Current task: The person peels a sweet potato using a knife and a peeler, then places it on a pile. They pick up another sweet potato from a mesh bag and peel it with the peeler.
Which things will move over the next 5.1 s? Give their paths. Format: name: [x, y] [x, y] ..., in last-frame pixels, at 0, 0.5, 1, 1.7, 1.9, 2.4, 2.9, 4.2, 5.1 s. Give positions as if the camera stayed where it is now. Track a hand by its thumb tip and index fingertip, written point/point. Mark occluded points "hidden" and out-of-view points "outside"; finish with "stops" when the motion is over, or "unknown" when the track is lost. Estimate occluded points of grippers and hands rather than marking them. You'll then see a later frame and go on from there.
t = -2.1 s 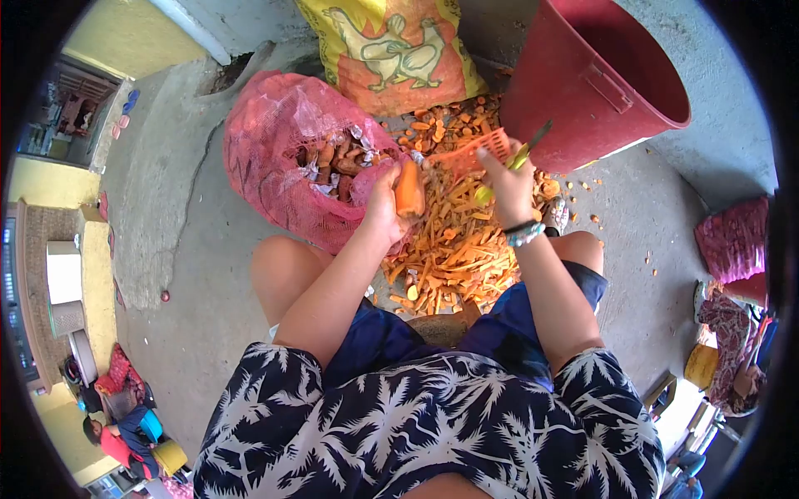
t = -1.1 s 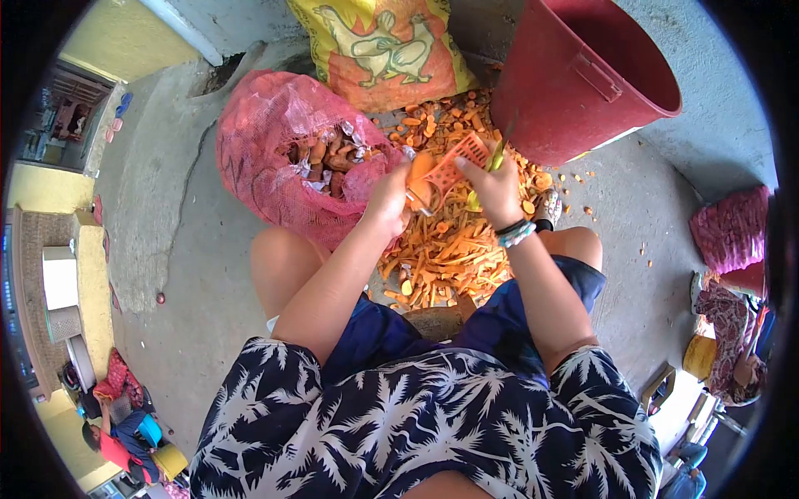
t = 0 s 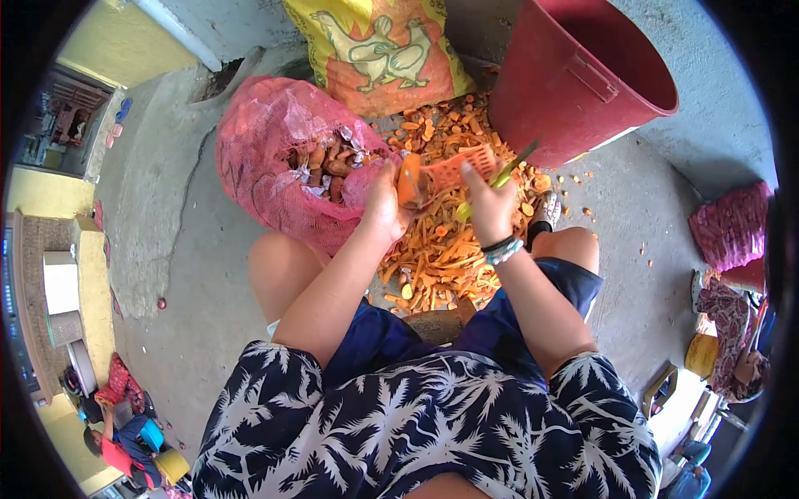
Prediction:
orange plastic peeler: [454, 170] [510, 137] [476, 151] [506, 139] [456, 168] [511, 138] [473, 155] [458, 190] [487, 208]
green-handled knife: [502, 176] [542, 152] [514, 150] [534, 153] [502, 172] [544, 150] [514, 167] [474, 168] [480, 179]
short peeled sweet potato: [409, 180] [417, 188] [424, 199] [419, 197] [408, 187] [422, 202] [406, 183] [403, 169] [446, 210]
left hand: [391, 160]/[419, 161] [404, 166]/[425, 177] [408, 175]/[426, 183] [379, 162]/[423, 177] [365, 162]/[411, 167] [388, 165]/[425, 181] [395, 162]/[412, 167] [407, 171]/[402, 157] [453, 232]/[448, 210]
right hand: [466, 165]/[474, 160] [518, 132]/[527, 132] [483, 144]/[490, 136] [504, 137]/[514, 132] [468, 162]/[473, 159] [518, 132]/[527, 131] [487, 148]/[493, 153] [464, 180]/[469, 164] [477, 183]/[484, 178]

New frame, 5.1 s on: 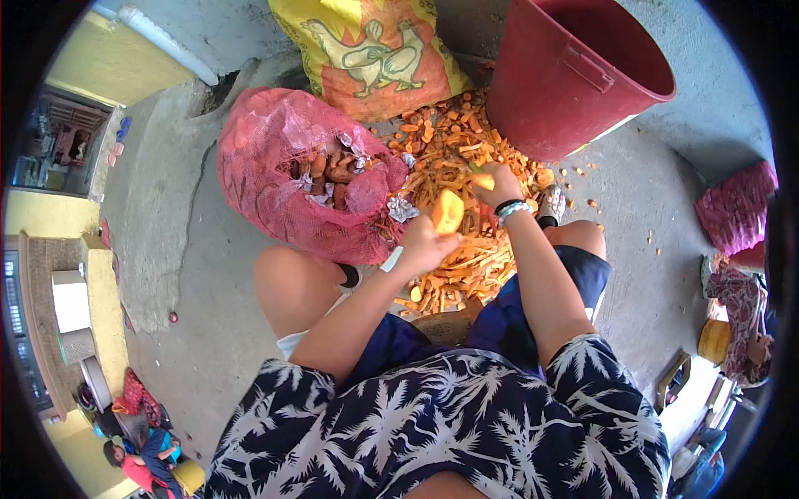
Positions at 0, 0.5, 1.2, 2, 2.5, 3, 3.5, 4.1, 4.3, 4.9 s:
orange plastic peeler: [489, 207] [505, 215] hidden hidden hidden [504, 212] [481, 142] [494, 135] [485, 138] [469, 146]
green-handled knife: [481, 178] [491, 161] [439, 194] [436, 196] [440, 185] [488, 162] [524, 146] [534, 142] [525, 146] [514, 143]
short peeled sweet potato: [447, 212] [401, 176] [418, 183] [396, 175] [416, 183] [411, 189] [401, 186] [413, 175] [419, 180] [424, 193]
left hand: [455, 234]/[450, 212] [425, 197]/[417, 193] [438, 211]/[432, 208] [420, 209]/[414, 195] [434, 209]/[428, 212] [422, 201]/[422, 206] [412, 203]/[392, 192] [420, 192]/[408, 175] [420, 190]/[426, 181] [433, 211]/[432, 205]
right hand: [477, 183]/[485, 177] [499, 177]/[505, 174] [453, 199]/[455, 195] [445, 200]/[444, 197] [447, 187]/[451, 187] [494, 172]/[504, 172] [489, 135]/[496, 128] [506, 127]/[513, 125] [498, 130]/[505, 126] [481, 137]/[488, 132]

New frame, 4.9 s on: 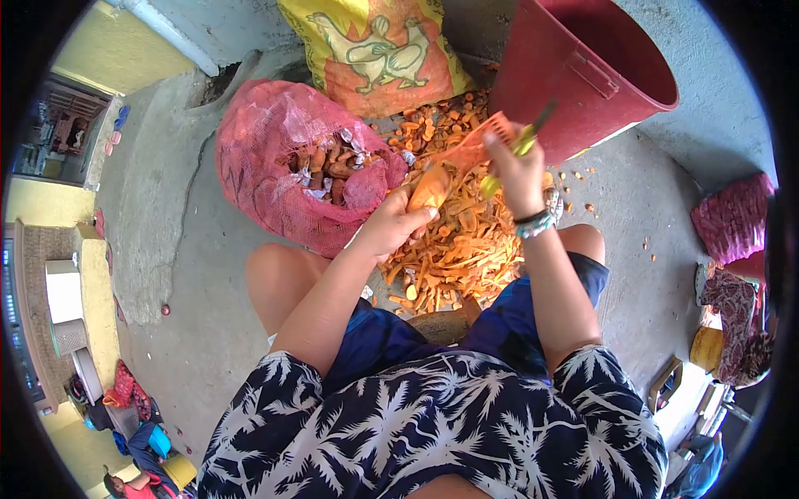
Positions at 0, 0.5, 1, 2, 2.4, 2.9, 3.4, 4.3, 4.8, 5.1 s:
orange plastic peeler: [476, 146] [509, 134] [514, 144] [509, 147] [516, 142] [502, 143] [526, 140] [503, 166] [514, 147] [492, 135]
green-handled knife: [521, 145] [547, 138] [552, 158] [544, 164] [555, 150] [541, 154] [556, 163] [534, 172] [545, 164] [528, 149]
short peeled sweet potato: [429, 191] [435, 194] [430, 191] [420, 188] [435, 197] [429, 165] [424, 170] [420, 175] [430, 155] [427, 170]
left hand: [437, 209]/[437, 203] [438, 216]/[437, 193] [417, 198]/[420, 174] [421, 199]/[415, 180] [433, 214]/[428, 187] [415, 184]/[427, 177] [415, 199]/[403, 189] [412, 176]/[415, 166] [431, 166]/[433, 140] [434, 188]/[436, 162]
right hand: [488, 137]/[494, 133] [520, 124]/[523, 124] [531, 139]/[532, 144] [526, 140]/[528, 140] [536, 129]/[532, 126] [522, 133]/[522, 133] [543, 138]/[544, 140] [520, 162]/[523, 161] [533, 149]/[532, 148] [503, 131]/[506, 129]

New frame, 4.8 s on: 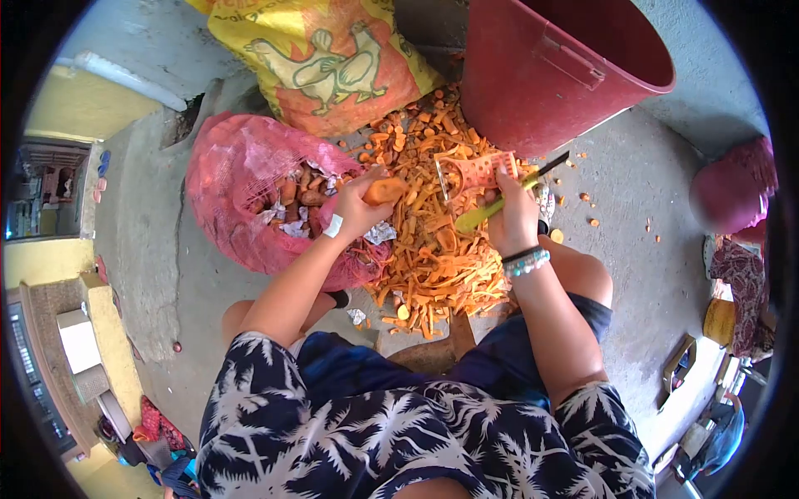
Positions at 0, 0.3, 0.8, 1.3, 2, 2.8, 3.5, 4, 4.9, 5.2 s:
orange plastic peeler: [477, 172] [442, 173] [423, 159] [401, 172] [464, 132] [462, 135] [430, 158] [461, 148] [430, 177] [440, 170]
green-handled knife: [517, 188] [489, 184] [468, 163] [448, 169] [509, 145] [506, 143] [477, 157] [507, 157] [475, 161] [486, 163]
short peeled sweet potato: [385, 191] [370, 229] [377, 212] [375, 210] [372, 208] [373, 220] [378, 227] [368, 238] [390, 227] [390, 233]
left hand: [388, 204]/[387, 173] [379, 251]/[380, 215] [379, 233]/[377, 212] [379, 236]/[386, 211] [371, 225]/[383, 211] [355, 202]/[378, 218] [362, 199]/[386, 224] [341, 205]/[368, 226] [395, 242]/[394, 229] [394, 250]/[390, 238]
right hand: [500, 172]/[500, 169] [454, 167]/[459, 161] [429, 159]/[443, 147] [412, 164]/[423, 154] [473, 130]/[488, 126] [474, 123]/[487, 125] [445, 144]/[452, 146] [476, 141]/[477, 142] [443, 159]/[449, 154] [453, 157]/[463, 153]

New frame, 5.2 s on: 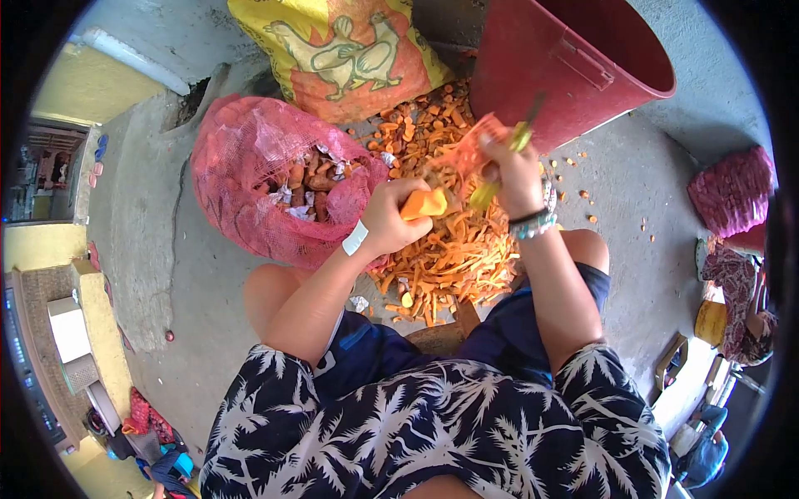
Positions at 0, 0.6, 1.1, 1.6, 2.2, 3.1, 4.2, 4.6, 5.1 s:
orange plastic peeler: [471, 148] [504, 126] [450, 189] [445, 240] [525, 123] [456, 136] [466, 149] [460, 154] [467, 171]
green-handled knife: [513, 145] [544, 138] [480, 171] [433, 205] [559, 140] [489, 125] [490, 132] [499, 141] [511, 169]
short peeled sweet potato: [423, 203] [409, 197] [394, 184] [390, 180] [460, 21] hidden hidden hidden hidden
long tapered sweet potato: hidden hidden hidden hidden hidden hidden [314, 198] [312, 178] [372, 183]
left hand: [426, 220]/[423, 208] [421, 201]/[412, 191] [400, 195]/[392, 179] [399, 194]/[392, 173] [495, 54]/[466, 15] [337, 210]/[340, 214] [322, 208]/[303, 201] [302, 186]/[302, 159] [361, 176]/[380, 175]
right hand: [484, 137]/[492, 135] [518, 118]/[524, 120] [452, 177]/[442, 139] [429, 214]/[403, 173] [544, 113]/[543, 101] [467, 116]/[465, 107] [473, 126]/[474, 121] [474, 133]/[473, 121] [482, 158]/[479, 161]

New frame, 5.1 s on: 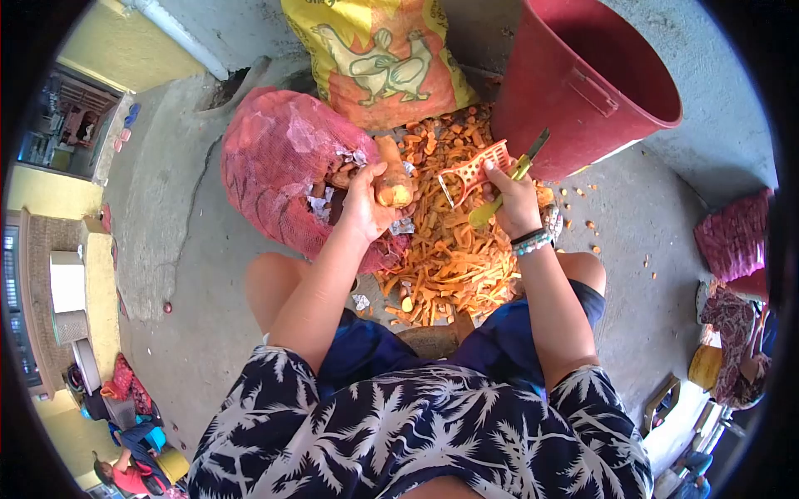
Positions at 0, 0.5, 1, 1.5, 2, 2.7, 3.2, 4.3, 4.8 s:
orange plastic peeler: [476, 172] [440, 160] [480, 110] [419, 154] [419, 150] [493, 107] [470, 111] [470, 104] [432, 132]
green-handled knife: [514, 173] [478, 154] [510, 112] [452, 134] [453, 137] [522, 108] [501, 111] [499, 104] [466, 117]
long tapered sweet potato: [392, 172] [410, 171] [398, 177] [408, 169] [402, 165] [408, 179] [401, 163] [412, 160] [415, 154]
left hand: [384, 163]/[400, 167] [401, 153]/[417, 154] [392, 159]/[407, 165] [397, 152]/[413, 157] [388, 148]/[408, 152] [394, 160]/[417, 168] [387, 152]/[408, 155] [400, 146]/[420, 152] [399, 142]/[418, 149]
right hand: [490, 162]/[488, 164] [445, 156]/[455, 134] [480, 105]/[492, 93] [424, 143]/[431, 123] [421, 146]/[432, 122] [494, 103]/[504, 93] [473, 110]/[482, 96] [469, 104]/[478, 87] [441, 121]/[447, 101]

